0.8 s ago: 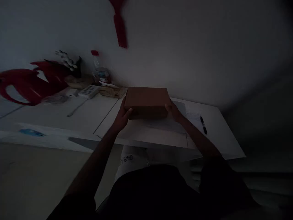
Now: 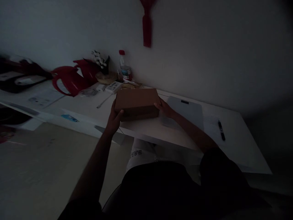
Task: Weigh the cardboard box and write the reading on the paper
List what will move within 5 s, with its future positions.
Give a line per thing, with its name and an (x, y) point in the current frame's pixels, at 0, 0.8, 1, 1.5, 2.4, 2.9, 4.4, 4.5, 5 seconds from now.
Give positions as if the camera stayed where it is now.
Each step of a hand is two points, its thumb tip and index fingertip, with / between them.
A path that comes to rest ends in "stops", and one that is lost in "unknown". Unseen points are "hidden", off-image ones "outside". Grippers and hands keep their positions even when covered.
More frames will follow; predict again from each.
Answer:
brown cardboard box: (137, 104) (137, 104) (137, 105) (137, 104) (170, 106) stops
black pen: (221, 130) (221, 130) (221, 130) (221, 130) (221, 130) (221, 130) (226, 119) (222, 120) (220, 122)
left hand: (123, 111)/(116, 97) (122, 112)/(115, 100) (120, 111)/(116, 101) (120, 111)/(117, 101) (168, 123)/(173, 125) (201, 142)/(208, 145) (218, 142)/(224, 139) (218, 143)/(225, 139) (212, 148)/(217, 143)
right hand: (154, 103)/(151, 95) (153, 105)/(151, 96) (153, 105)/(151, 97) (153, 104)/(152, 97) (179, 110)/(178, 115) (204, 124)/(203, 128) (219, 110)/(213, 114) (213, 114)/(209, 115) (208, 118)/(211, 123)

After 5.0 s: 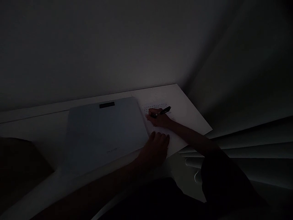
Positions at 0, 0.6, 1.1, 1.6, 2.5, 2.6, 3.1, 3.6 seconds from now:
right hand: (145, 116)/(152, 118) (145, 116)/(152, 119) (146, 115)/(152, 119) (146, 114)/(151, 118) (159, 106)/(155, 105) (162, 107)/(155, 107) (162, 111)/(155, 110) (162, 106)/(159, 107)

